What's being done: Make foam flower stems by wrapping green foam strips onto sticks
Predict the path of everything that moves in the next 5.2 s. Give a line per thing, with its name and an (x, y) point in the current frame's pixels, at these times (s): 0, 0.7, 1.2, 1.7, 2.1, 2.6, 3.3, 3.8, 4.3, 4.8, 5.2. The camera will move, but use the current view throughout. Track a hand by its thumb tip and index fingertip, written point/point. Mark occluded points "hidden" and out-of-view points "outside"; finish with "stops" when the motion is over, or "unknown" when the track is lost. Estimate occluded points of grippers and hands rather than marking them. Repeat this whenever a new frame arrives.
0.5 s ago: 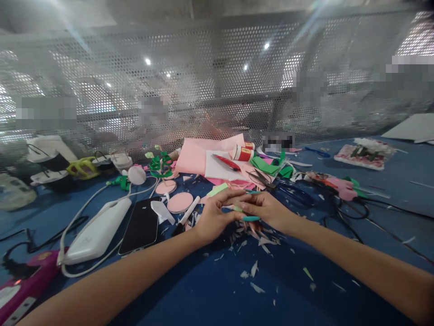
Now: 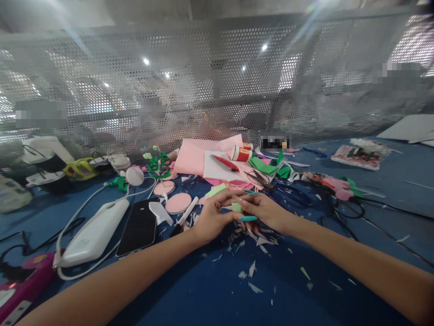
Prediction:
small light green foam strip: (237, 207) (236, 206) (237, 207) (236, 209) (237, 208) (239, 216) (241, 217) stops
left hand: (246, 217)/(244, 194) (230, 195)/(236, 208) (236, 197)/(242, 206) (233, 199)/(236, 211) (237, 197)/(242, 199) (239, 201)/(240, 212) (242, 203)/(242, 215) (242, 202)/(237, 215) (240, 201)/(235, 215) (238, 201)/(236, 213) (237, 203)/(231, 217)
right hand: (238, 201)/(237, 216) (237, 200)/(244, 213) (237, 199)/(243, 213) (235, 205)/(244, 217) (236, 210)/(245, 215) (237, 230)/(242, 218) (236, 229)/(246, 222) (238, 223)/(245, 218) (239, 219)/(244, 217) (237, 221)/(239, 208) (239, 220)/(244, 215)

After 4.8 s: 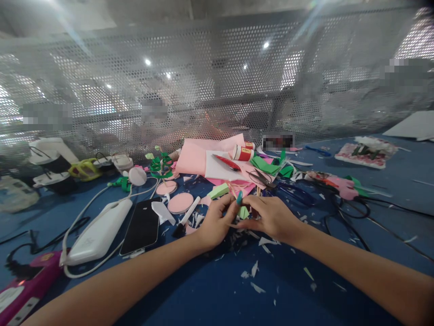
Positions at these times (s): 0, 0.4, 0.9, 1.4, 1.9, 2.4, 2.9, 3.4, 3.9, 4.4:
right hand: (238, 221)/(241, 208) (240, 220)/(245, 215) (245, 217)/(250, 215) (235, 217)/(248, 222) (243, 202)/(246, 223) (236, 211)/(241, 211) (238, 217)/(244, 211) (241, 215)/(251, 217) (243, 217)/(252, 216) (241, 225)/(246, 210)

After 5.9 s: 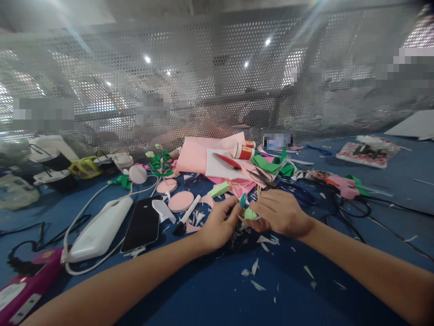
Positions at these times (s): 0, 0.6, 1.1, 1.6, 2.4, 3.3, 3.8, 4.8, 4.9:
small light green foam strip: (250, 215) (248, 211) (252, 218) (253, 217) (244, 211) (244, 209) (236, 204) (225, 195) (226, 195)
left hand: (243, 203)/(238, 216) (244, 200)/(242, 212) (247, 206)/(246, 219) (248, 206)/(247, 219) (240, 202)/(242, 210) (244, 209)/(235, 180) (254, 228)/(266, 216) (240, 200)/(234, 189) (239, 200)/(234, 190)
right hand: (247, 214)/(252, 212) (241, 218)/(247, 208) (247, 218)/(256, 219) (248, 217)/(254, 218) (240, 203)/(244, 216) (242, 195)/(246, 215) (241, 213)/(251, 220) (284, 192)/(293, 182) (284, 192)/(295, 182)

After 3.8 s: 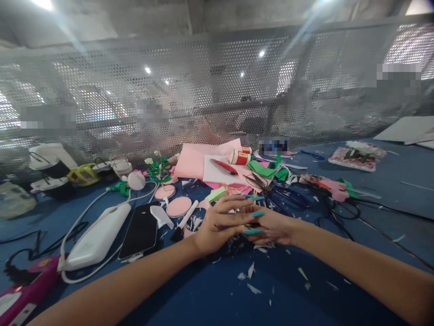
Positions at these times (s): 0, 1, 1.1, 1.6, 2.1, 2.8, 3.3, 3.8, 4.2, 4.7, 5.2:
small light green foam strip: (232, 207) (221, 200) (222, 200) (226, 200) (226, 201) (228, 203) (228, 203) (229, 203) (228, 203) (228, 202) (223, 201)
large scissors with dark blue handles: (276, 193) (276, 193) (276, 193) (271, 192) (263, 184) (261, 192) (267, 177) (267, 188) (259, 200) (263, 193) (262, 198)
left hand: (248, 230)/(258, 218) (235, 204)/(230, 194) (235, 204)/(230, 195) (237, 203)/(232, 194) (236, 203)/(230, 190) (238, 205)/(231, 191) (237, 206)/(231, 192) (238, 206)/(230, 191) (238, 207)/(231, 191) (235, 205)/(237, 202) (236, 204)/(226, 190)
right hand: (236, 216)/(246, 223) (279, 196)/(288, 186) (279, 196)/(289, 186) (284, 194)/(289, 193) (283, 180)/(284, 181) (271, 203)/(276, 194) (275, 186)/(274, 178) (265, 196)/(281, 196) (268, 207)/(266, 198) (271, 205)/(275, 198) (272, 209)/(277, 202)

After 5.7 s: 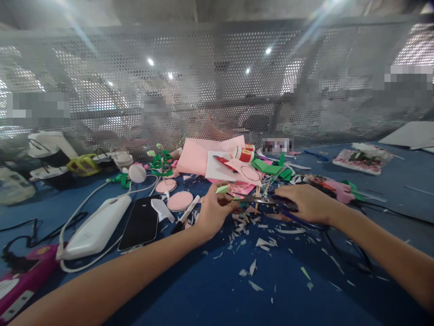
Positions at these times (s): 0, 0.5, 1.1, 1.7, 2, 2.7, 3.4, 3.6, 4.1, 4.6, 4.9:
small light green foam strip: (229, 198) (230, 199) (230, 200) (230, 200) (230, 198) (235, 199) (229, 199) (232, 200) (238, 199) (243, 199) (244, 201)
large scissors with dark blue handles: (266, 202) (263, 204) (263, 205) (266, 205) (271, 191) (277, 188) (286, 191) stops
left hand: (241, 203)/(230, 185) (242, 207)/(232, 186) (242, 208)/(232, 187) (244, 207)/(232, 188) (244, 205)/(232, 187) (243, 203)/(244, 199) (242, 204)/(237, 193) (240, 203)/(236, 196) (239, 199)/(238, 197) (241, 199)/(241, 196) (242, 200)/(243, 196)
right hand: (276, 212)/(278, 204) (274, 215)/(279, 207) (274, 215)/(278, 209) (274, 211)/(283, 209) (275, 201)/(287, 202) (278, 192)/(289, 186) (257, 183)/(261, 206) (244, 180)/(250, 203) (240, 202)/(234, 208) (246, 194)/(239, 206) (243, 193)/(232, 204)

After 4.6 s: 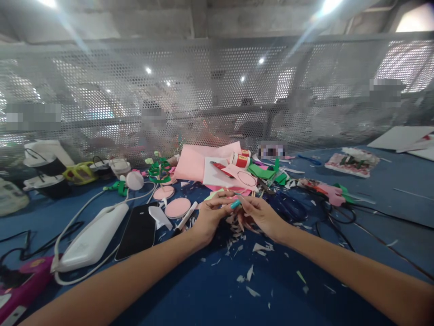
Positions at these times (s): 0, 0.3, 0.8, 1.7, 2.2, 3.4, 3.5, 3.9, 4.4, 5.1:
small light green foam strip: (239, 206) (239, 208) (234, 204) (239, 211) stops
left hand: (236, 205)/(237, 202) (238, 207)/(239, 202) (233, 202)/(234, 192) (238, 203)/(239, 214) (238, 207)/(245, 216) (231, 206)/(237, 213) (231, 206)/(237, 213) (232, 206)/(237, 212) (231, 206)/(239, 212) (232, 209)/(239, 216)
right hand: (241, 200)/(235, 212) (238, 200)/(229, 210) (238, 203)/(240, 211) (240, 217)/(242, 213) (245, 211)/(244, 219) (239, 209)/(241, 222) stops

